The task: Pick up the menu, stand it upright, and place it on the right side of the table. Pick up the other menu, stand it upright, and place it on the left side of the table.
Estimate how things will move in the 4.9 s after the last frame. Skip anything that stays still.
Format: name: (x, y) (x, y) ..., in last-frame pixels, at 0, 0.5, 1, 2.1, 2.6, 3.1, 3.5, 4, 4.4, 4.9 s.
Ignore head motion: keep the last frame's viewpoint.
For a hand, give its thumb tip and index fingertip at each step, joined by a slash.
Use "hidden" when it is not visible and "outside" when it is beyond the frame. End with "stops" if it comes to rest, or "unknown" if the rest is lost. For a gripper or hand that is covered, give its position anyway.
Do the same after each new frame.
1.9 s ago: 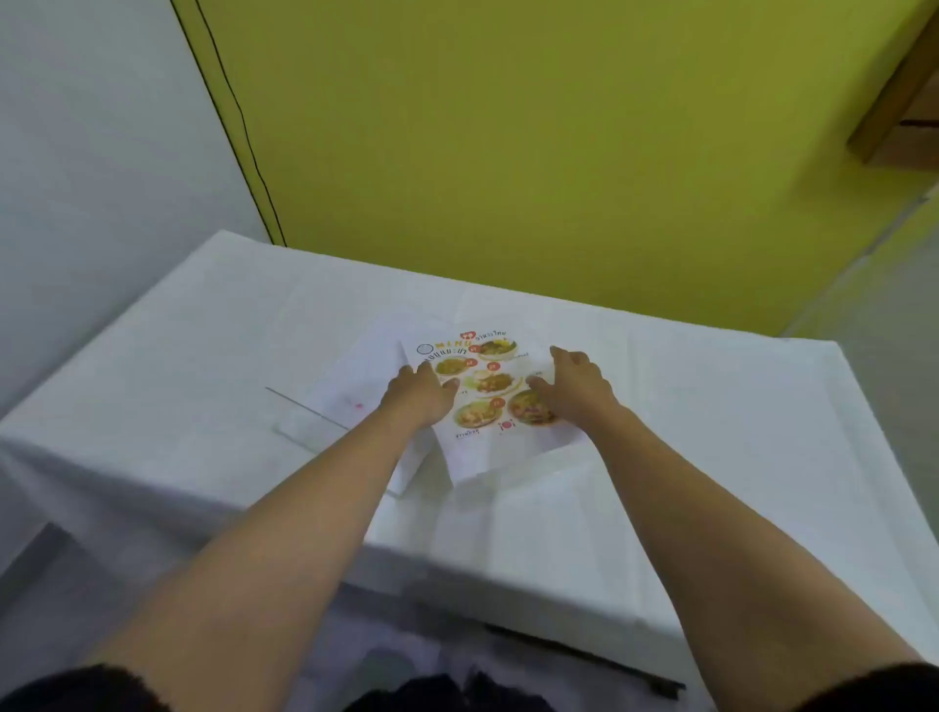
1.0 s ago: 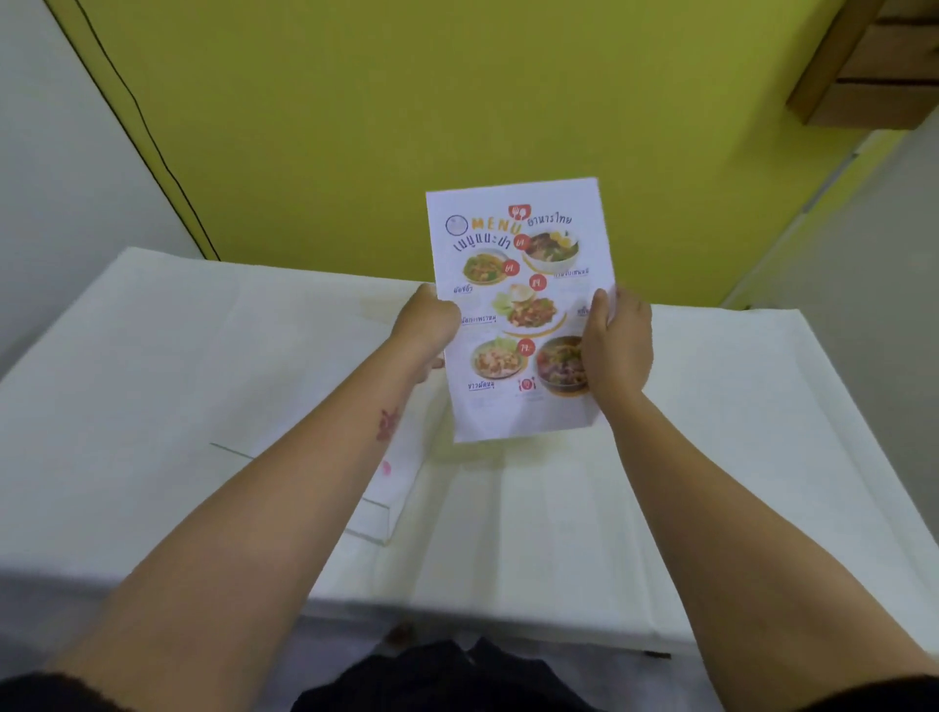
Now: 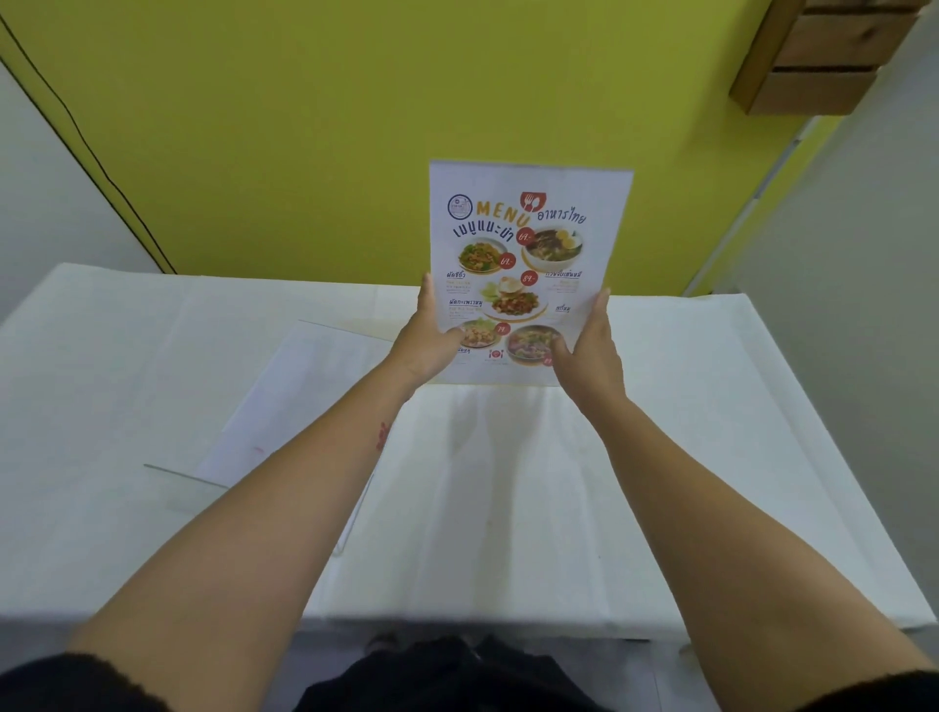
Chinese food menu in acrylic stand: (293, 411) (293, 411) (293, 411) (270, 412) (198, 378) (209, 352) (207, 355) (184, 357) (199, 321) (261, 264)
left hand: (467, 326)/(426, 270) (398, 399)/(376, 359) (297, 439)/(279, 412) (270, 490)/(231, 442) (304, 401)/(225, 333) (141, 320)/(136, 316) (88, 332)/(75, 312) (62, 364)/(45, 312) (104, 327)/(108, 269) (170, 234)/(179, 224)
right hand: (555, 334)/(607, 288) (518, 377)/(544, 337) (402, 412)/(427, 379) (355, 316)/(350, 319) (248, 267)/(255, 263) (204, 283)/(202, 235) (262, 364)/(272, 286) (272, 332)/(312, 290) (299, 320)/(323, 265) (355, 282)/(377, 218)

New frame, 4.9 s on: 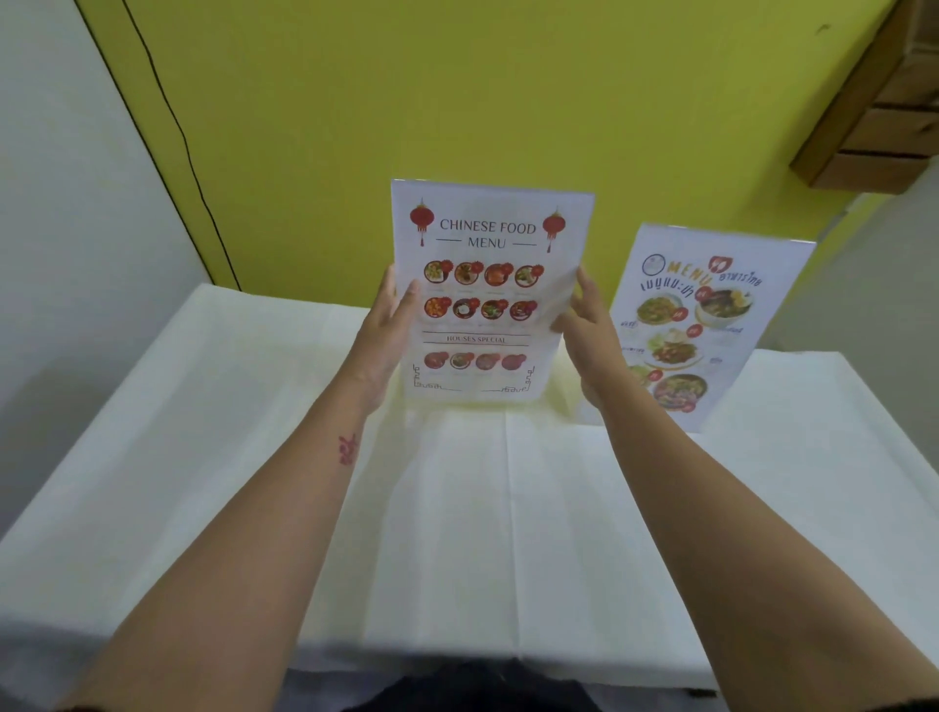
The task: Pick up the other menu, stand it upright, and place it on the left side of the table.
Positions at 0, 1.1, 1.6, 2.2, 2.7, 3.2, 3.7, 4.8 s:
Chinese food menu in acrylic stand: (480, 304) (495, 308) (495, 308) (469, 308) (286, 293) (247, 244) (254, 250) (254, 270)
left hand: (421, 274)/(393, 261) (445, 292)/(416, 273) (425, 267)/(434, 264) (377, 271)/(401, 264) (147, 246)/(191, 244) (98, 175)/(151, 190) (115, 187)/(158, 200) (148, 261)/(165, 265)
right hand: (557, 325)/(573, 268) (551, 347)/(582, 301) (563, 322)/(592, 278) (535, 310)/(557, 271) (328, 291)/(357, 250) (293, 261)/(310, 214) (291, 266)/(311, 213) (313, 310)/(345, 268)

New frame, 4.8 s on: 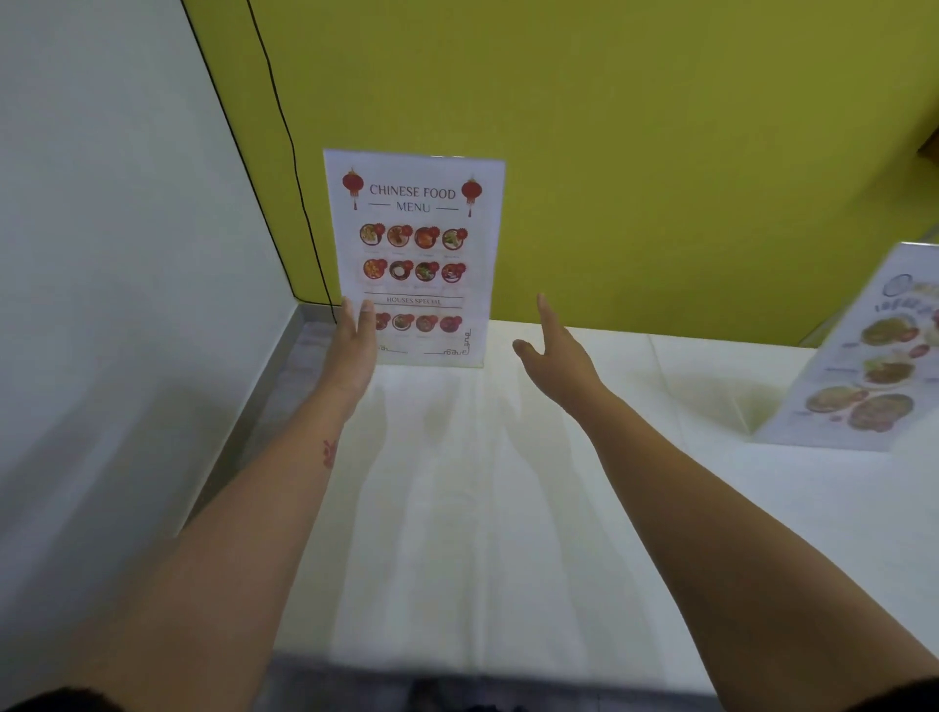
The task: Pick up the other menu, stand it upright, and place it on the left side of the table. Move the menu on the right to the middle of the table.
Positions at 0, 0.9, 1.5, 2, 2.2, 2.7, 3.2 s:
Thai food menu in acrylic stand: (889, 358) (889, 358) (887, 358) (917, 340) outside outside outside
left hand: (366, 295)/(357, 293) (808, 487)/(757, 441) (853, 407)/(793, 353) (900, 367)/(854, 328) outside/(917, 332) outside outside
right hand: (520, 340)/(543, 294) (913, 504)/(926, 465) outside outside outside outside outside

